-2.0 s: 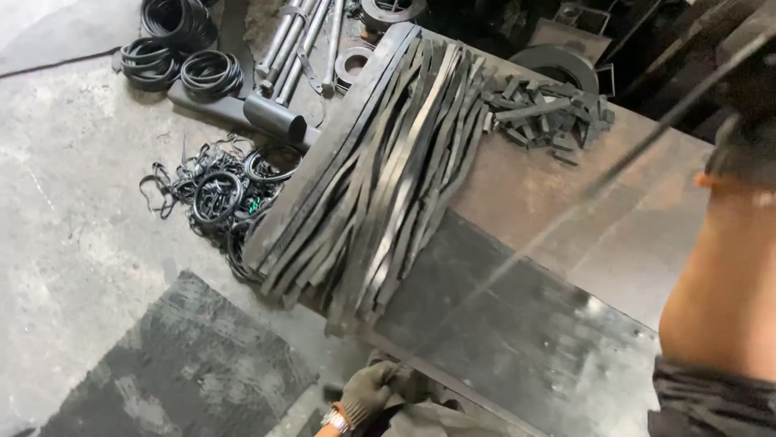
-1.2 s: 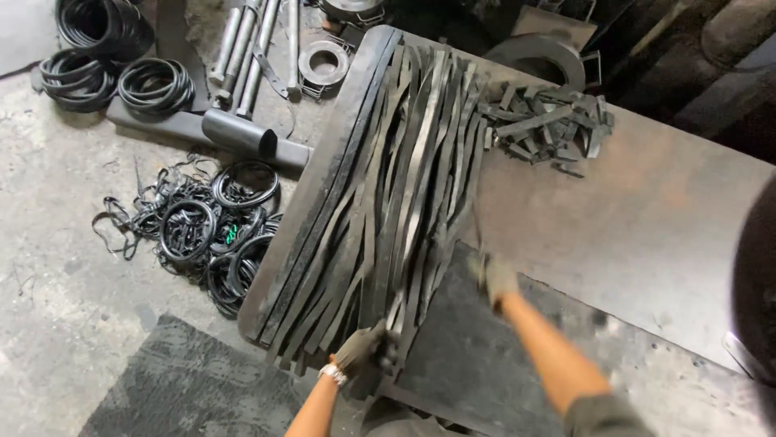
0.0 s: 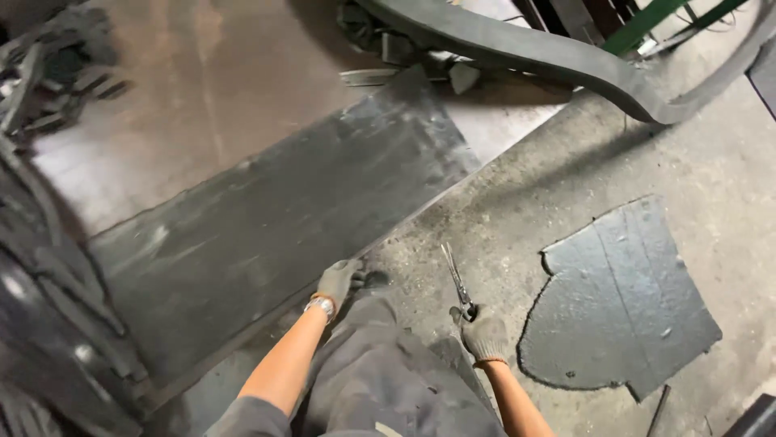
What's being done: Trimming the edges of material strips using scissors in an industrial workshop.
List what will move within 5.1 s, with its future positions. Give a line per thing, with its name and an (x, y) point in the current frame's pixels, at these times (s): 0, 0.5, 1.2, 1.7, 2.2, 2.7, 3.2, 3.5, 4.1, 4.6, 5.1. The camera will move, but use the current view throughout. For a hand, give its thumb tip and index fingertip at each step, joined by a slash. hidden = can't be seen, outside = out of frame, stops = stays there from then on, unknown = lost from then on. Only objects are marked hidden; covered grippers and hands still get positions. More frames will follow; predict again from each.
metal scissors: (462, 291) (508, 246) (507, 137) (511, 118) (514, 121) (515, 118) (512, 121) (518, 123) (513, 128) (506, 141) (505, 141)
long black rubber sheet: (285, 231) (285, 231) (285, 231) (317, 208) (325, 201) (334, 194) (339, 190) (347, 188) (354, 180) (379, 165) (382, 166)
left hand: (356, 261)/(359, 263) (448, 201)/(450, 205) (453, 183)/(463, 190) (451, 176)/(457, 174) (451, 184)/(453, 201) (461, 180)/(465, 185) (467, 177)/(470, 182) (471, 172)/(472, 178) (478, 168)/(477, 176) (483, 165)/(482, 169) (483, 166)/(482, 166)
right hand: (451, 310)/(471, 311) (505, 253)/(523, 261) (519, 141)/(532, 132) (530, 116)/(523, 110) (531, 121)/(527, 110) (535, 118)/(530, 110) (534, 118)/(530, 105) (537, 117)/(531, 107) (533, 122)/(529, 114) (525, 138)/(528, 128) (523, 141)/(527, 130)

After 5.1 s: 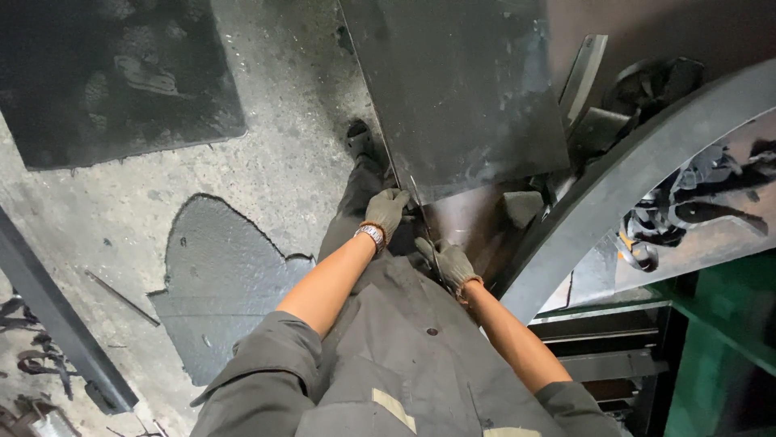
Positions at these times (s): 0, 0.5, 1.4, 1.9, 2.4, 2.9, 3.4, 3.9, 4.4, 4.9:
metal scissors: (427, 227) (425, 225) (420, 202) (416, 201) (413, 185) (408, 169) (407, 171) (402, 143) stops
long black rubber sheet: (458, 91) (458, 92) (451, 84) (455, 84) (454, 77) (451, 73) (452, 61) (448, 46) (449, 31) (446, 37)
black rubber strip: hidden hidden (402, 190) (407, 192) (406, 188) (404, 184) (395, 174) (392, 162) (387, 146) (388, 146)
left hand: (406, 192)/(407, 194) (407, 192)/(405, 195) (407, 191)/(409, 198) (398, 160)/(383, 139) (398, 156)/(382, 140) (398, 160)/(384, 145) (386, 126)/(370, 104) (383, 125)/(369, 101) (371, 93)/(369, 88) (377, 91)/(371, 79)
right hand: (417, 244)/(431, 259) (423, 244)/(434, 254) (411, 219)/(422, 230) (414, 223)/(426, 228) (410, 211)/(417, 222) (409, 192)/(412, 199) (405, 190)/(416, 198) (399, 167)/(410, 175) stops

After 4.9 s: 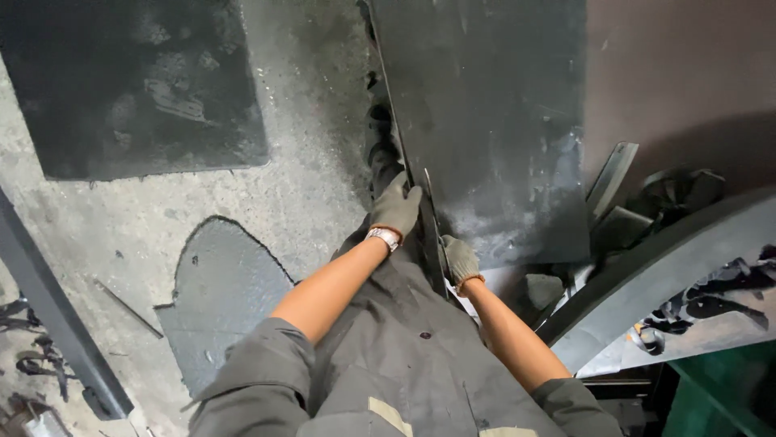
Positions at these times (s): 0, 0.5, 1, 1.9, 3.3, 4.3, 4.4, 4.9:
metal scissors: (434, 218) (432, 217) (432, 214) (426, 187) (419, 159) (410, 126) stops
long black rubber sheet: (487, 127) (489, 130) (487, 127) (486, 105) (484, 87) (478, 39) (478, 31) (481, 28)
black rubber strip: (430, 245) (432, 246) (430, 237) (427, 214) (416, 211) (396, 166) (395, 160) (387, 152)
left hand: (426, 195)/(420, 179) (421, 193)/(409, 168) (417, 191)/(406, 168) (411, 152)/(398, 132) (403, 109)/(389, 88) (397, 75)/(383, 57) (394, 64)/(378, 42) (395, 53)/(377, 40)
right hand: (433, 242)/(440, 245) (431, 238)/(437, 244) (432, 239)/(438, 242) (426, 215)/(434, 219) (415, 181)/(426, 189) (405, 142)/(417, 160) stops

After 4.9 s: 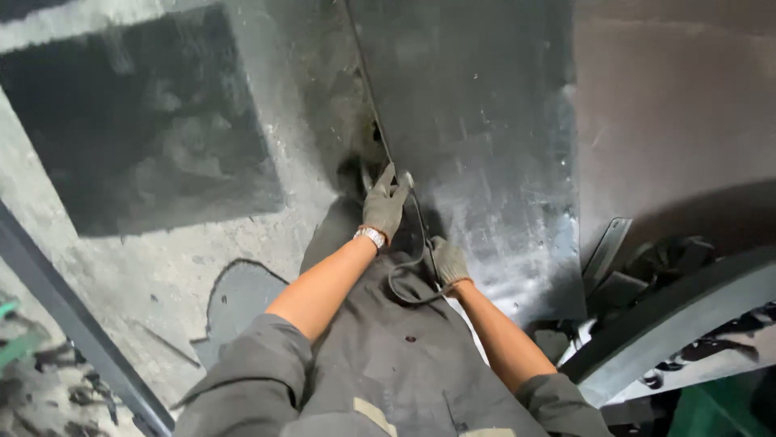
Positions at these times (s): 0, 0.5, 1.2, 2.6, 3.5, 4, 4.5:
metal scissors: (422, 221) (414, 195) (410, 193) (398, 134) (391, 127) (384, 87) (384, 98)
long black rubber sheet: (479, 152) (474, 145) (471, 136) (463, 91) (454, 61) (443, 28) (448, 13)
black rubber strip: (406, 265) (396, 263) (393, 260) (368, 206) (362, 166) (374, 136) (361, 83)
left hand: (405, 181)/(387, 162) (404, 177)/(394, 155) (389, 152)/(375, 132) (376, 114)/(365, 99) (363, 73)/(350, 58) (360, 58)/(349, 41) (351, 29)/(339, 18)
right hand: (419, 237)/(429, 241) (411, 213)/(422, 218) (411, 210)/(422, 217) (395, 159)/(408, 169) (389, 149)/(403, 164) (386, 115)/(387, 116) (380, 120)/(394, 129)

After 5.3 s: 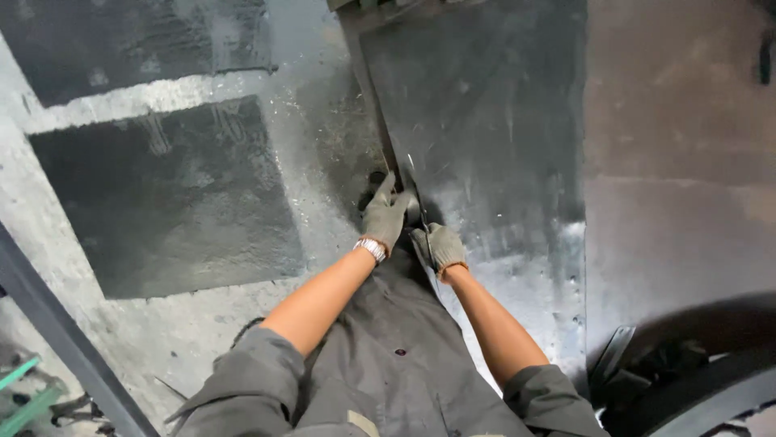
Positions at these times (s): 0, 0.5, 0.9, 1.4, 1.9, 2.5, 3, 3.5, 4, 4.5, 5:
metal scissors: (422, 211) (419, 207) (416, 184) (412, 178) (413, 172) (405, 146) (403, 149) (396, 118) (394, 117) (390, 103) (388, 98)
long black rubber sheet: (491, 182) (497, 174) (494, 169) (491, 153) (489, 154) (484, 142) (485, 138) (483, 132) (486, 123) (485, 115) (495, 191)
black rubber strip: (411, 212) (407, 188) (405, 184) (401, 176) (399, 169) (393, 155) (391, 146) (385, 136) (381, 135) (377, 124) (373, 119)
left hand: (410, 193)/(395, 174) (406, 161)/(390, 150) (403, 167)/(388, 147) (394, 130)/(378, 110) (389, 131)/(375, 113) (384, 102)/(368, 85) (380, 96)/(365, 77) (378, 95)/(364, 81) (370, 56)/(354, 42) (366, 52)/(352, 42) (360, 57)/(350, 37)
right hand: (415, 230)/(429, 235) (416, 229)/(427, 236) (410, 207)/(424, 217) (405, 198)/(420, 207) (404, 190)/(420, 203) (398, 169)/(413, 182) (400, 171)/(412, 180) (388, 138)/(405, 150) (388, 142)/(404, 153) (383, 123)/(400, 140) (381, 118)/(397, 129)

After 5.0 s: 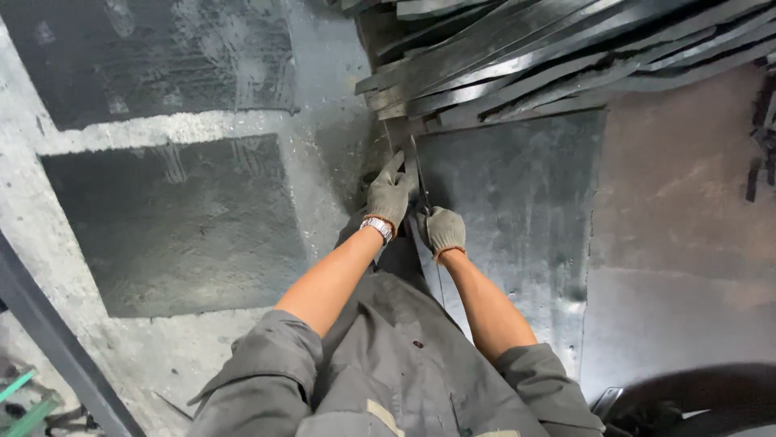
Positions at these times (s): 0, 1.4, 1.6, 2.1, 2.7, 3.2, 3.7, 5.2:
metal scissors: (423, 192) hidden outside (470, 291) (485, 333) (490, 424) outside outside
long black rubber sheet: (512, 237) (512, 237) (512, 237) (512, 237) (512, 237) (512, 237) (512, 237) (505, 292)
black rubber strip: (410, 212) outside outside (633, 52) hidden hidden hidden hidden
left hand: (410, 175)/(400, 152) (427, 176)/(429, 167) (543, 89)/(524, 92) (432, 120)/(427, 113) (405, 279)/(402, 273) (422, 391)/(419, 382) outside/(449, 428) outside
right hand: (417, 211)/(429, 218) outside outside (458, 294)/(466, 300) (473, 353)/(480, 360) outside outside outside

